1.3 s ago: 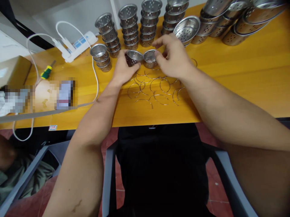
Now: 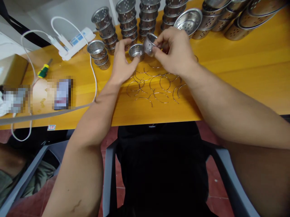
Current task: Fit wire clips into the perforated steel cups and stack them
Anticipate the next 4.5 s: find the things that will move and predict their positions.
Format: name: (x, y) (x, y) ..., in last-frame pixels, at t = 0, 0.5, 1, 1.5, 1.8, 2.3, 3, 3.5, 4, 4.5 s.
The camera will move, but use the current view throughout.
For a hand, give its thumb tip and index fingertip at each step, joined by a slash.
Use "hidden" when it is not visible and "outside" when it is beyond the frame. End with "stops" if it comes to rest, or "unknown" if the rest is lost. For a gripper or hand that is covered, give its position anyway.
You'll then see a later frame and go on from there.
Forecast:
perforated steel cup: (136, 52) (138, 54) (139, 56) (140, 58) hidden hidden hidden hidden hidden hidden
perforated steel cup: (151, 45) (142, 51) (141, 50) (132, 46) (134, 48) (137, 51) (136, 52) (136, 51) (135, 48) (137, 48)
curved wire clip: hidden hidden hidden hidden hidden hidden (151, 75) (152, 63) (153, 61) (149, 63)
left hand: (136, 61)/(133, 42) (143, 69)/(143, 37) (143, 67)/(141, 35) (133, 65)/(124, 31) (138, 63)/(128, 35) (140, 65)/(134, 38) (142, 63)/(136, 38) (140, 67)/(133, 39) (138, 65)/(131, 35) (139, 70)/(132, 36)
right hand: (151, 52)/(154, 53) (137, 70)/(139, 63) (137, 69)/(143, 67) (145, 82)/(147, 74) (147, 82)/(151, 78) (151, 86)/(149, 76) (154, 82)/(155, 79) (152, 67)/(155, 66) (154, 68)/(154, 63) (148, 73)/(148, 67)

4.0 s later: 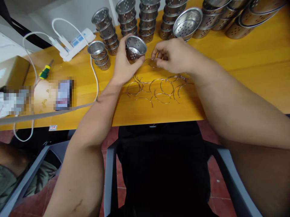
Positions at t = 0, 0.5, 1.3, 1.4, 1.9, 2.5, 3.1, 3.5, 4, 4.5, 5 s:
perforated steel cup: (135, 48) (137, 48) (136, 48) (136, 48) (135, 48) (136, 47) (139, 48) (139, 51) (142, 54) (145, 53) (143, 56)
curved wire clip: (153, 61) (149, 63) (146, 66) (145, 66) (145, 63) (149, 48) (152, 37) (150, 42) (150, 43) (149, 42) (147, 45)
left hand: (138, 65)/(131, 35) (139, 70)/(132, 36) (138, 69)/(129, 38) (135, 72)/(127, 40) (142, 59)/(134, 31) (133, 58)/(131, 34) (139, 70)/(135, 35) (147, 67)/(140, 38) (149, 71)/(143, 43) (145, 73)/(145, 42) (155, 64)/(145, 46)
right hand: (154, 68)/(155, 62) (148, 73)/(148, 67) (145, 70)/(145, 70) (143, 70)/(143, 69) (140, 68)/(142, 66) (149, 53)/(149, 54) (147, 41)/(154, 44) (145, 48)/(151, 49) (145, 47)/(151, 48) (143, 48)/(149, 50) (147, 50)/(148, 50)

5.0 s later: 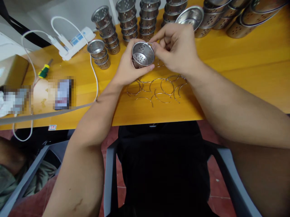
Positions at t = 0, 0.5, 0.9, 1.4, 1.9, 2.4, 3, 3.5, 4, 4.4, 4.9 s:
curved wire clip: (147, 44) (148, 44) (148, 40) (151, 37) (150, 44) (149, 42) (148, 43) (150, 42) (149, 45) (149, 47) (148, 51)
left hand: (155, 63)/(145, 45) (153, 69)/(144, 45) (154, 69)/(146, 41) (150, 65)/(143, 42) (153, 65)/(145, 44) (149, 68)/(139, 40) (147, 67)/(145, 45) (153, 69)/(146, 46) (156, 68)/(147, 47) (155, 72)/(147, 48) (159, 73)/(147, 53)
right hand: (147, 49)/(149, 49) (151, 51)/(149, 50) (150, 50)/(149, 48) (151, 42)/(151, 41) (147, 53)/(150, 50) (147, 51)/(150, 49) (149, 51)/(148, 48) (153, 50)/(149, 47) (153, 53)/(148, 51) (154, 52)/(147, 51) (151, 59)/(147, 56)

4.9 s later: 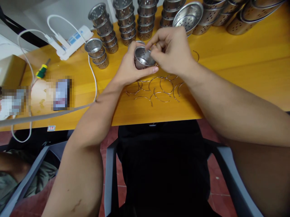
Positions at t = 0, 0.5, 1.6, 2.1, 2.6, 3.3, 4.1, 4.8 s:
perforated steel cup: (141, 44) (141, 44) (141, 44) (141, 44) (138, 47) (136, 51) (134, 57) (137, 58)
perforated steel cup: (144, 58) (139, 61) (140, 62) (139, 59) (137, 53) (170, 3) (150, 44) (147, 40)
left hand: (158, 72)/(145, 51) (149, 62)/(143, 60) (150, 75)/(144, 59) (150, 73)/(144, 55) (148, 63)/(140, 45) (145, 62)/(142, 41) (138, 65)/(132, 61) (144, 68)/(143, 51)
right hand: (150, 58)/(146, 55) (144, 61)/(146, 60) (138, 69)/(148, 62) (138, 65)/(147, 54) (135, 66)/(137, 63) (163, 23)/(164, 17) (153, 55)/(151, 50) (151, 50)/(148, 44)

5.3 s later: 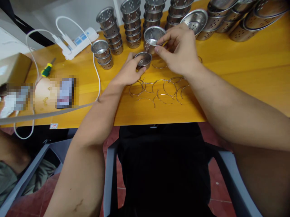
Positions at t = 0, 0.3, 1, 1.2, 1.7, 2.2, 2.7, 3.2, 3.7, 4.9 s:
perforated steel cup: (144, 60) (144, 60) (144, 62) (144, 65) (146, 65) (147, 62) (153, 53) stops
perforated steel cup: (154, 39) (154, 40) (151, 45) (146, 56) (149, 55) (147, 50) (157, 38) stops
perforated steel cup: (100, 49) (100, 49) (100, 49) (100, 49) (100, 49) (100, 49) (100, 49) (100, 49) (104, 45) (145, 59)
left hand: (147, 73)/(148, 60) (147, 74)/(148, 64) (150, 71)/(147, 56) (154, 71)/(148, 51) (155, 70)/(149, 53) (143, 63)/(137, 51) (148, 68)/(150, 64) (134, 45)/(122, 33) (111, 46)/(105, 39) (156, 70)/(145, 58)
right hand: (157, 50)/(155, 45) (156, 50)/(154, 46) (154, 56)/(152, 51) (150, 65)/(149, 59) (147, 70)/(152, 63) (151, 57)/(149, 56) (145, 68)/(142, 69) (144, 66)/(144, 67) (142, 68)/(142, 69) (168, 82)/(168, 81)

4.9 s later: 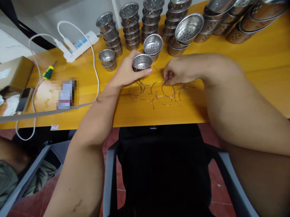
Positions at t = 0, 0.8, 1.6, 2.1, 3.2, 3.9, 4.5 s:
perforated steel cup: (142, 63) (143, 62) (138, 55) (145, 58) (146, 58) (150, 53) (150, 57)
curved wire clip: (167, 86) (159, 81) (153, 60) (150, 51) (152, 48) (153, 43) (152, 46)
left hand: (154, 72)/(144, 60) (153, 71)/(144, 57) (147, 65)/(138, 46) (150, 74)/(144, 52) (154, 73)/(146, 50) (151, 69)/(149, 42) (155, 70)/(149, 47)
right hand: (167, 83)/(167, 83) (156, 82)/(159, 80) (154, 64)/(151, 61) (148, 58)/(153, 54) (148, 53)/(159, 51) (154, 50)/(159, 49) (152, 54)/(158, 51)

